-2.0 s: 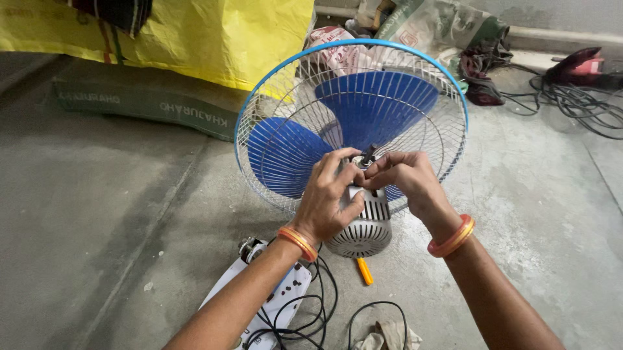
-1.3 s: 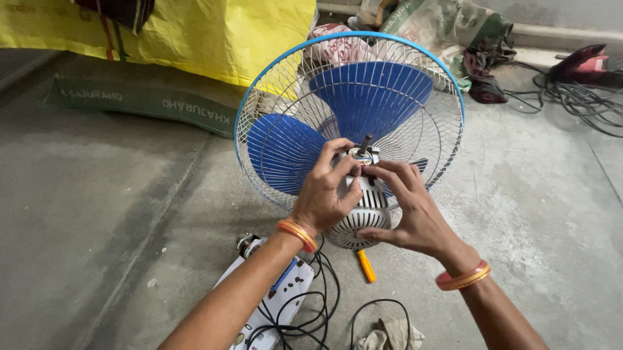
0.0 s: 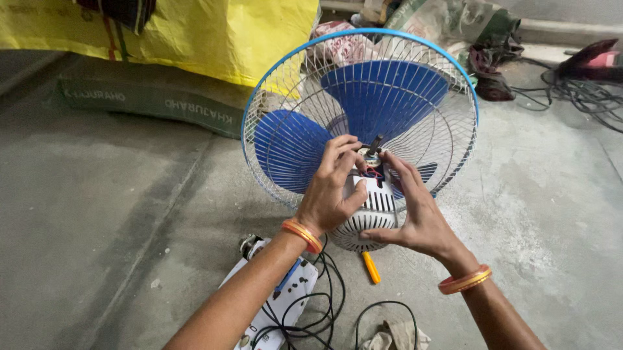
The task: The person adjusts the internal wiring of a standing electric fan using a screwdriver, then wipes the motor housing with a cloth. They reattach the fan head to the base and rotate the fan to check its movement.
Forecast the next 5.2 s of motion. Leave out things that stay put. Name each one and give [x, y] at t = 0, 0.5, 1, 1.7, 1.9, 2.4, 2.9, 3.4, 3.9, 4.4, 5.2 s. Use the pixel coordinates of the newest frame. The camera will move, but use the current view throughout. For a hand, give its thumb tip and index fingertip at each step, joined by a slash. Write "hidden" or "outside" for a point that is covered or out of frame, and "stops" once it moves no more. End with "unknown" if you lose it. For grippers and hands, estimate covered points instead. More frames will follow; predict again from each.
fan head with blue blades and white motor housing: [365, 142] [361, 142] [364, 143] [366, 144] [362, 144] [359, 143] [352, 140] [355, 145] stops
left hand: [361, 184]/[361, 168] [359, 181]/[359, 161] [360, 183]/[361, 165] [361, 185]/[365, 170] [361, 177]/[365, 164] [369, 178]/[365, 172] [376, 193]/[364, 164] [355, 225]/[353, 167] [353, 226]/[350, 158] [356, 233]/[349, 165] [351, 229]/[350, 170]
right hand: [361, 241]/[384, 152] [363, 240]/[376, 171] [361, 241]/[376, 171] [365, 240]/[376, 169] [360, 236]/[376, 164] [355, 242]/[376, 168] [356, 229]/[374, 168] [343, 238]/[363, 170] [342, 232]/[375, 160] [348, 238]/[368, 171] [346, 238]/[367, 172]

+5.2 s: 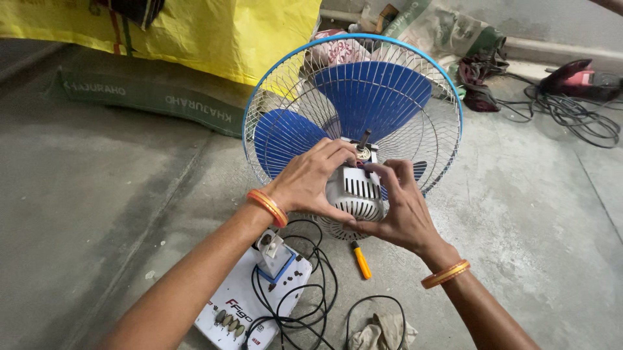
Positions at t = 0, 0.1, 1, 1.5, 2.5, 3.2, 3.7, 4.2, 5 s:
right hand: [347, 229]/[368, 166] [349, 228]/[367, 166] [356, 224]/[370, 163] [366, 232]/[372, 160] [364, 231]/[373, 164] [369, 209]/[378, 155] [363, 227]/[371, 163] [361, 219]/[366, 169] [348, 214]/[362, 164]

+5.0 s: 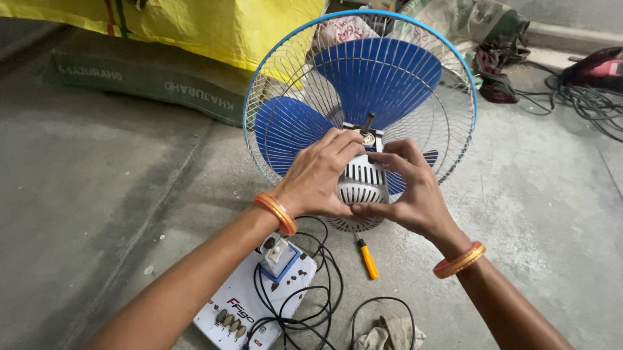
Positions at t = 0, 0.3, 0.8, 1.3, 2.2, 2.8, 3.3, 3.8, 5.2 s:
yellow-handled screwdriver: [366, 255] [366, 255] [366, 255] [366, 255] [366, 255] [366, 255] [366, 255] [424, 230] [413, 135]
left hand: [362, 210]/[359, 153] [364, 207]/[360, 149] [361, 215]/[361, 147] [360, 213]/[359, 146] [353, 211]/[361, 150] [348, 215]/[358, 150] [361, 213]/[367, 147] [363, 215]/[370, 148] [357, 219]/[366, 153]
right hand: [354, 214]/[369, 161] [352, 210]/[376, 153] [357, 218]/[375, 151] [359, 218]/[377, 150] [358, 218]/[372, 149] [353, 221]/[384, 140] [385, 208]/[382, 216] [416, 229]/[420, 236] [418, 123]/[410, 129]

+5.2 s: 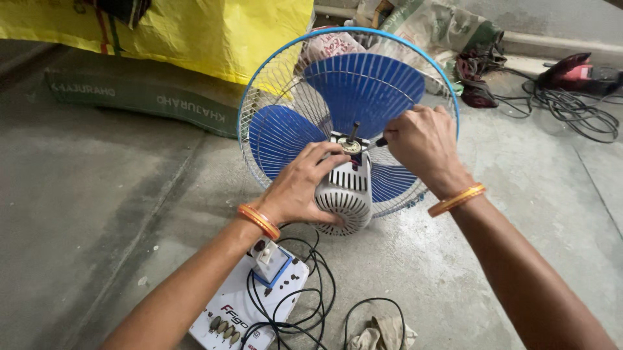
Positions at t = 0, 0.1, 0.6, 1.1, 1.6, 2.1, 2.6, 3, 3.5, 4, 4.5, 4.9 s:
yellow-handled screwdriver: [384, 141] [379, 144] [381, 149] [378, 160] [384, 174] [393, 183] [386, 169] [386, 167] [392, 168] [377, 166] [379, 175] [395, 172]
right hand: [396, 129]/[389, 134] [396, 131]/[390, 138] [406, 149]/[402, 146] [394, 168]/[387, 157] [393, 173]/[385, 163] [395, 177]/[391, 168] [394, 173]/[389, 163] [386, 173]/[385, 166] [397, 162]/[392, 158] [397, 165]/[394, 170] [392, 176]/[391, 180] [404, 163]/[401, 167]

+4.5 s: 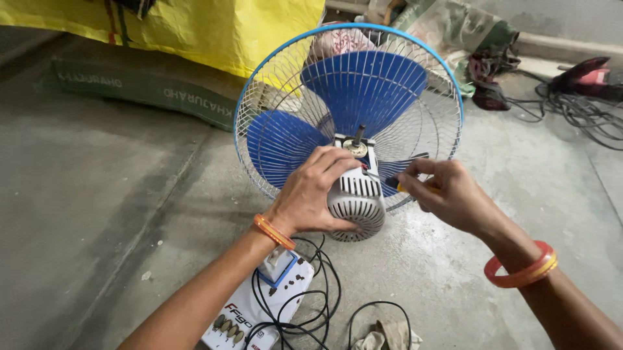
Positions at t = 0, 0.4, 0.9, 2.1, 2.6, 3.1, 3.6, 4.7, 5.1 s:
yellow-handled screwdriver: [397, 184] [408, 174] [393, 167] [400, 160] [408, 170] [399, 175] [400, 172] [394, 163] [430, 156]
left hand: [359, 226]/[360, 165] [359, 226]/[356, 166] [358, 225]/[360, 165] [356, 226]/[359, 165] [352, 224]/[356, 164] [354, 227]/[351, 151] [355, 225]/[351, 150] [354, 224]/[349, 157] [354, 224]/[350, 157]
right hand: [403, 181]/[400, 185] [415, 169]/[411, 172] [401, 160]/[399, 168] [420, 163]/[402, 159] [415, 171]/[405, 165] [405, 177]/[395, 168] [409, 179]/[395, 172] [400, 165]/[390, 155] [428, 159]/[425, 151]

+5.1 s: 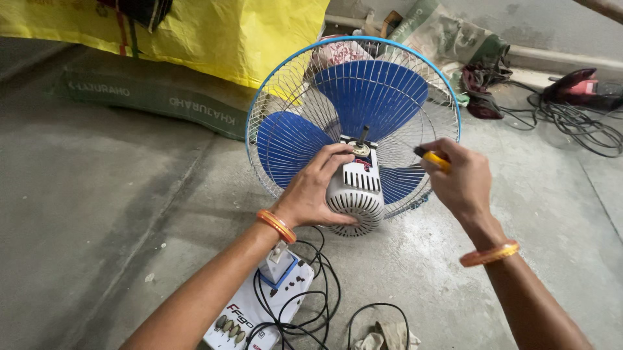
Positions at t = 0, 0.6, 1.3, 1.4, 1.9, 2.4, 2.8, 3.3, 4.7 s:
yellow-handled screwdriver: [428, 157] [394, 237] [394, 237] [394, 237] [394, 237] [394, 237] [394, 237] hidden hidden
dirty beige cloth: [386, 337] [386, 337] [413, 254] [440, 213] [413, 183] [399, 182] [402, 184] [402, 183] [399, 193]
left hand: [356, 222]/[353, 158] [367, 219]/[382, 166] [378, 211]/[388, 159] [379, 213]/[389, 161] [379, 229]/[382, 170] [380, 230]/[380, 174] [376, 231]/[380, 177] [375, 231]/[378, 179] [373, 228]/[375, 175]
right hand: [427, 160]/[423, 152] [414, 229]/[424, 215] [430, 237]/[431, 235] [453, 206]/[455, 207] [405, 138]/[412, 128] [379, 154]/[375, 140] [391, 154]/[377, 142] [382, 164]/[378, 153] [384, 153]/[373, 141]

